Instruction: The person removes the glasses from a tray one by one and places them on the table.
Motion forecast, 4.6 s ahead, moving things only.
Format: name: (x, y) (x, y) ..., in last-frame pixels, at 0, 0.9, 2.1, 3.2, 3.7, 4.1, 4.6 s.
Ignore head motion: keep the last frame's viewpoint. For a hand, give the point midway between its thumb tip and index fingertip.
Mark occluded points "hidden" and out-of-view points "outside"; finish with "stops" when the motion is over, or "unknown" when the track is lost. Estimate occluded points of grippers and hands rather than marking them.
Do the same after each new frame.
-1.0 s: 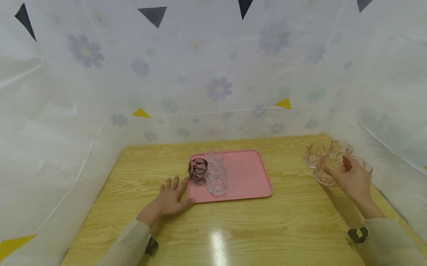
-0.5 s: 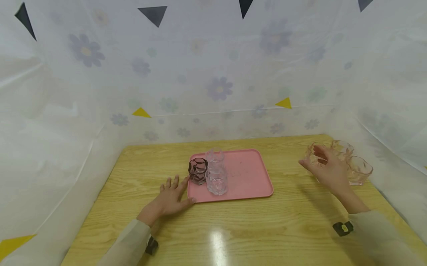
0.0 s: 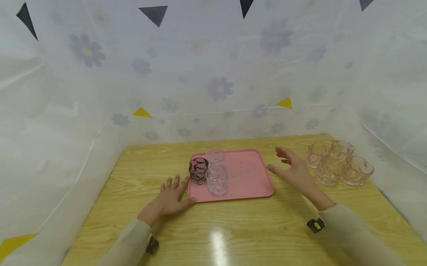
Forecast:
clear faceted glass: (218, 180) (218, 180) (218, 180) (231, 173) (257, 162) (275, 158) (286, 157)
right hand: (273, 157) (234, 172) (219, 177) (230, 172) (258, 158) (275, 153) (287, 152)

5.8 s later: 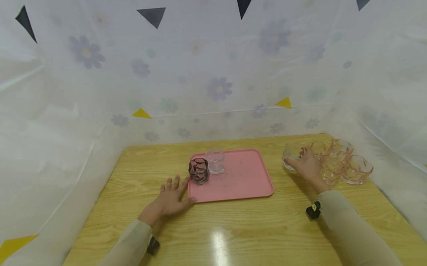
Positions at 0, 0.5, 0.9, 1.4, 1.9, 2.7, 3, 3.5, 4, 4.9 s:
clear faceted glass: (216, 161) (216, 161) (216, 161) (216, 161) (216, 161) (216, 161) (216, 161) (216, 161) (216, 161) (235, 159)
right hand: (296, 151) (296, 152) (296, 151) (289, 142) (252, 149) (223, 160) (220, 160) (218, 157) (217, 157) (237, 155)

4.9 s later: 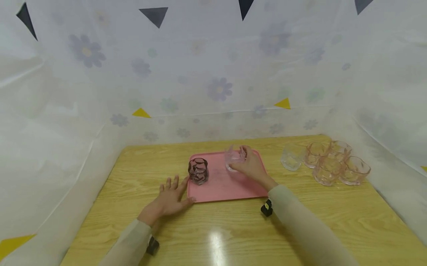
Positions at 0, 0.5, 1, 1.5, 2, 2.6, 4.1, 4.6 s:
clear faceted glass: (235, 159) (250, 160) (266, 162) (281, 168) (293, 171) (301, 173) stops
right hand: (237, 155) (252, 155) (269, 158) (283, 163) (297, 167) (305, 170) (308, 168) unknown

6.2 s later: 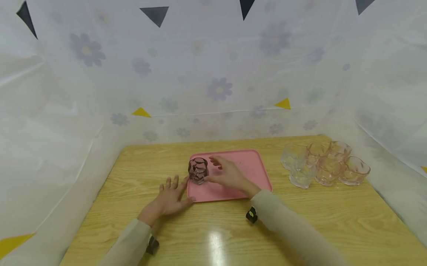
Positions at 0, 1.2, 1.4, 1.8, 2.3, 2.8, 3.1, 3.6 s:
dark smoky faceted glass: (198, 171) (199, 170) (199, 170) (209, 167) (235, 164) (258, 170) (271, 173) hidden
right hand: (209, 167) (198, 168) (199, 168) (208, 166) (235, 160) (259, 167) (271, 170) unknown

